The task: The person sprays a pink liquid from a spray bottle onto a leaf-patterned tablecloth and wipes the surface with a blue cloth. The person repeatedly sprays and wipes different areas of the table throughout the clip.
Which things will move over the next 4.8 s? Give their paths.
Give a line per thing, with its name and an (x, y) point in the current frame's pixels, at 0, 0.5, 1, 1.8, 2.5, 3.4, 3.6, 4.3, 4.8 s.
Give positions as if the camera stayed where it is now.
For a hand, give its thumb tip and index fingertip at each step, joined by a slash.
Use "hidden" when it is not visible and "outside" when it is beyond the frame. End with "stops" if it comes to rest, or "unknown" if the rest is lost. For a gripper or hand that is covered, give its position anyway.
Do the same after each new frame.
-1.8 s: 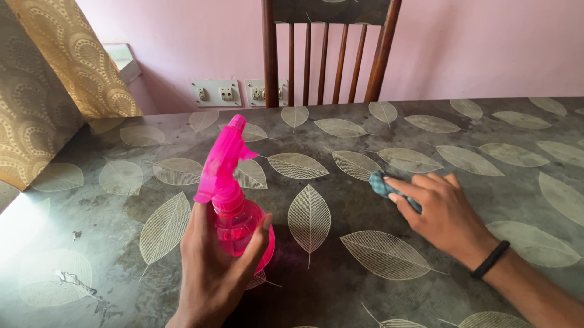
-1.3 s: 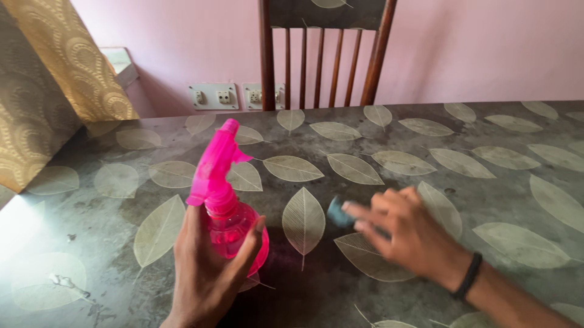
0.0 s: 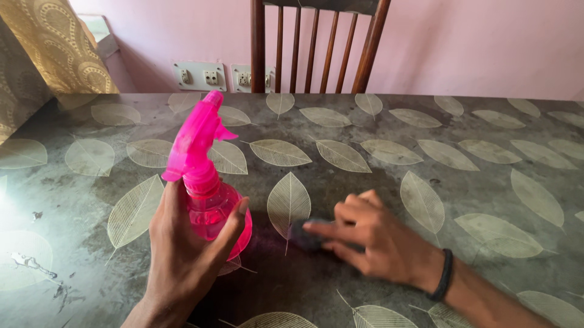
pink spray bottle: (207, 190) (208, 184) (208, 276) outside outside (188, 298) (184, 294) stops
blue cloth: (306, 235) (308, 230) (390, 258) (383, 251) (379, 246) (392, 225) (315, 292) (305, 304) (332, 255)
left hand: (242, 207)/(206, 174) (242, 202)/(208, 164) (250, 306)/(228, 236) (291, 311)/outside outside (225, 322)/(204, 279) (221, 316)/(196, 276) (222, 321)/(195, 281) (222, 319)/(192, 281)
right hand: (327, 251)/(304, 229) (324, 252)/(303, 226) (412, 279)/(388, 246) (403, 271)/(387, 243) (399, 267)/(385, 239) (395, 245)/(390, 223) (338, 318)/(322, 289) outside/(311, 298) (345, 278)/(341, 254)

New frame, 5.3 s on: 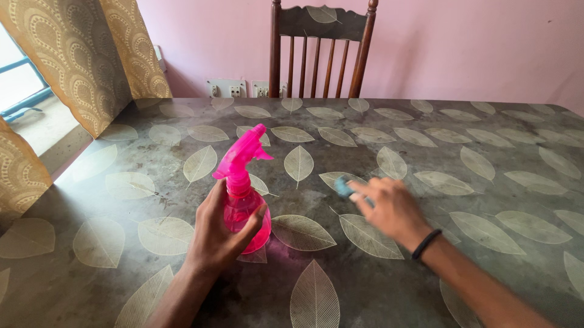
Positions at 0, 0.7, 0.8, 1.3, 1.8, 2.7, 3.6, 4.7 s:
blue cloth: (345, 188) (349, 172) (346, 175) (331, 178) (292, 232) (304, 215) (366, 178) (284, 241)
right hand: (354, 200)/(351, 188) (352, 181)/(351, 171) (350, 186)/(349, 175) (342, 188)/(340, 179) (307, 244)/(294, 226) (316, 228)/(308, 211) (371, 188)/(369, 178) (303, 260)/(292, 242)

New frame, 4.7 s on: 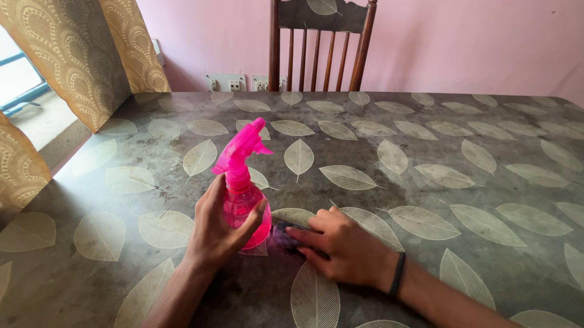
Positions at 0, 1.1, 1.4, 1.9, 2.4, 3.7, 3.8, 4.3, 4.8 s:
pink spray bottle: (240, 188) (238, 188) (238, 189) (238, 190) (259, 179) (368, 205) (376, 210) stops
blue cloth: (285, 235) (317, 258) (351, 207) (306, 278) (324, 233) (262, 229) (260, 231) (217, 217) (270, 233)
left hand: (262, 203)/(244, 179) (260, 203)/(243, 178) (262, 203)/(244, 177) (261, 204)/(243, 178) (282, 198)/(257, 175) (253, 253)/(254, 217) (264, 257)/(259, 221) (223, 234)/(222, 214) (263, 246)/(256, 262)
right hand: (304, 253)/(293, 235) (339, 275)/(326, 251) (368, 220)/(358, 207) (334, 292)/(311, 268) (338, 263)/(330, 230) (355, 211)/(348, 184) (365, 220)/(355, 194) (364, 230)/(363, 200) (351, 245)/(364, 198)

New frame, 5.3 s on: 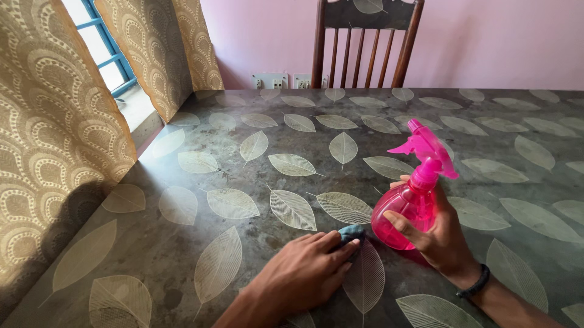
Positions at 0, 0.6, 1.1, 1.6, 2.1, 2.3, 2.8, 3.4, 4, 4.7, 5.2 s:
blue cloth: (350, 237) (314, 215) (250, 191) (306, 210) (342, 239) (268, 205) (334, 234) (346, 240) (341, 231) (344, 202) (320, 189)
left hand: (356, 259)/(359, 236) (318, 241)/(319, 229) (252, 208)/(252, 198) (292, 233)/(302, 218) (329, 277)/(341, 250) (264, 226)/(273, 198) (316, 264)/(336, 240) (337, 276)/(345, 259) (333, 269)/(339, 249) (344, 225)/(344, 218) (324, 208)/(327, 201)

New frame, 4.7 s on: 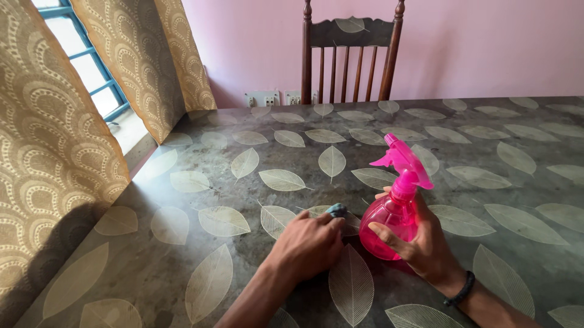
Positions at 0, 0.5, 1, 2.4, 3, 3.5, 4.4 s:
pink spray bottle: (400, 200) (400, 200) (399, 195) (427, 214) (474, 227) (477, 224) (479, 225)
blue cloth: (336, 213) (312, 201) (277, 189) (308, 227) (391, 287) (386, 281) (333, 239)
left hand: (336, 236)/(336, 229) (317, 219)/(320, 213) (286, 205)/(285, 195) (308, 257)/(312, 237) (373, 321)/(378, 285) (378, 301)/(368, 282) (335, 268)/(333, 242)
right hand: (373, 229)/(387, 188) (373, 228)/(387, 187) (392, 266)/(417, 196) (410, 221)/(397, 196) (459, 230)/(456, 206) (464, 238)/(456, 210) (453, 250)/(457, 208)

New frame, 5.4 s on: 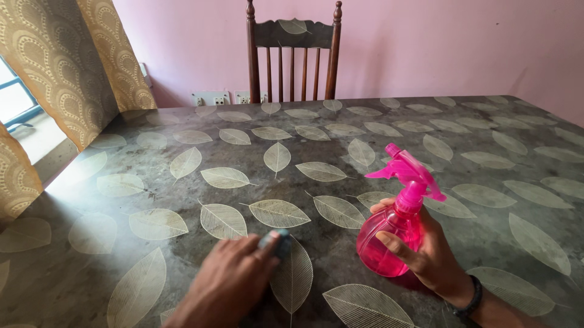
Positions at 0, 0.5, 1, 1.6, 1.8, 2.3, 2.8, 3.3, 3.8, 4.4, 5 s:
pink spray bottle: (403, 214) (402, 214) (403, 214) (402, 215) (401, 215) (404, 213) (400, 213) (402, 214) (422, 215) (445, 200) (451, 202)
blue cloth: (276, 241) (221, 220) (290, 252) (309, 273) (231, 222) (326, 273) (334, 290) (260, 234) (303, 224) (318, 217) (313, 213)
left hand: (274, 264)/(275, 237) (226, 237)/(220, 213) (282, 272)/(286, 248) (300, 292)/(307, 263) (232, 239)/(230, 223) (311, 295)/(320, 281) (322, 307)/(335, 291) (261, 257)/(256, 241) (298, 240)/(296, 222) (317, 239)/(316, 224) (312, 229)/(310, 221)
right hand: (381, 238)/(382, 204) (379, 237)/(380, 204) (380, 237)/(380, 206) (379, 237)/(380, 205) (378, 237)/(379, 206) (381, 235)/(380, 205) (377, 236)/(378, 204) (379, 237)/(378, 206) (401, 237)/(396, 206) (425, 222)/(422, 195) (429, 223)/(426, 199)

